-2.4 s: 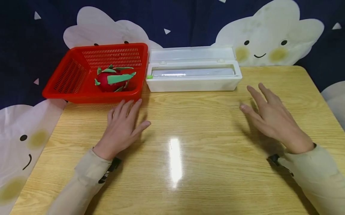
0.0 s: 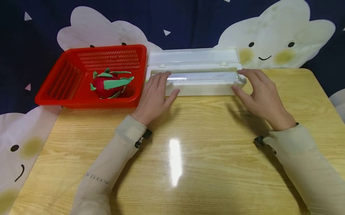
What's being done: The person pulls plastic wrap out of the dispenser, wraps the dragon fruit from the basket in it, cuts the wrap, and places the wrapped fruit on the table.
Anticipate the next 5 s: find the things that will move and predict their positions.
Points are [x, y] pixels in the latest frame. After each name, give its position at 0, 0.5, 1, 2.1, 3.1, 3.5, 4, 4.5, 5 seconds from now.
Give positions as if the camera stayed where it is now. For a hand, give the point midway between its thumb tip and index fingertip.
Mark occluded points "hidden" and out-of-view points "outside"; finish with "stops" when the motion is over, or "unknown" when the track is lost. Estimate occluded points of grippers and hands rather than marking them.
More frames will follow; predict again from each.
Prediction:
left hand: [175, 82] [174, 76] [173, 80] [171, 77] [171, 76] [170, 76] [168, 78] [166, 76] [165, 75]
right hand: [237, 79] [232, 75] [224, 74] [221, 73] [220, 77] [219, 73] [221, 76] [223, 75] [225, 73]

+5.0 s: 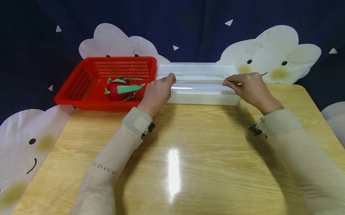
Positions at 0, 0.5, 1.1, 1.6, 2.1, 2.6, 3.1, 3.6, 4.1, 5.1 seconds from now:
clear plastic wrap: [198, 87] [199, 88] [199, 93] [199, 97] [199, 100] [199, 102] [199, 103] stops
left hand: [173, 82] [172, 86] [173, 98] [172, 105] [171, 110] [170, 115] [170, 119] [172, 122] [171, 122] [167, 125]
right hand: [226, 83] [228, 90] [228, 102] [228, 109] [229, 113] [229, 118] [232, 120] [233, 116] [232, 111] [235, 120]

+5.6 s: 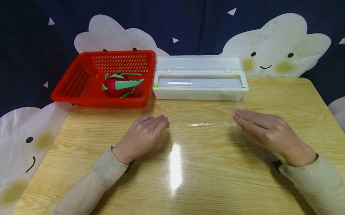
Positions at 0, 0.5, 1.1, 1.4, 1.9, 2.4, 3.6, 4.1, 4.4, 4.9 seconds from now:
clear plastic wrap: [200, 104] [200, 106] [200, 107] [200, 108] [200, 111] [200, 113] [199, 116] [200, 119] stops
left hand: [167, 125] [166, 127] [166, 130] [165, 132] [166, 136] [166, 139] [163, 145] [164, 150] [163, 151] [162, 155]
right hand: [239, 122] [239, 126] [239, 132] [239, 134] [236, 140] [235, 143] [233, 150] [233, 155] [234, 158] [229, 161]

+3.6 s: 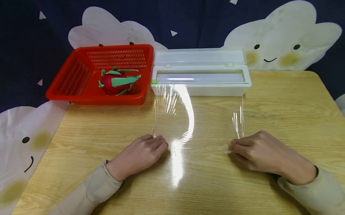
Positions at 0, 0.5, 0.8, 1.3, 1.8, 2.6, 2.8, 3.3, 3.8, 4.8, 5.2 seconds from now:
left hand: [162, 145] [163, 149] [162, 150] [161, 154] [163, 154] [166, 152] [166, 151] [166, 151] stops
right hand: [234, 150] [235, 155] [235, 158] [230, 161] [229, 161] [226, 155] [227, 157] [227, 153] [229, 154] [231, 144] [224, 139]

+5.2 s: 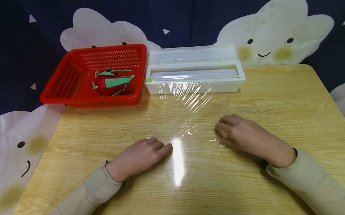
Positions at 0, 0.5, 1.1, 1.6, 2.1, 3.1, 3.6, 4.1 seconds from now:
left hand: [165, 149] [164, 148] [166, 147] [161, 140] [150, 125] [139, 105] [133, 99] [127, 91]

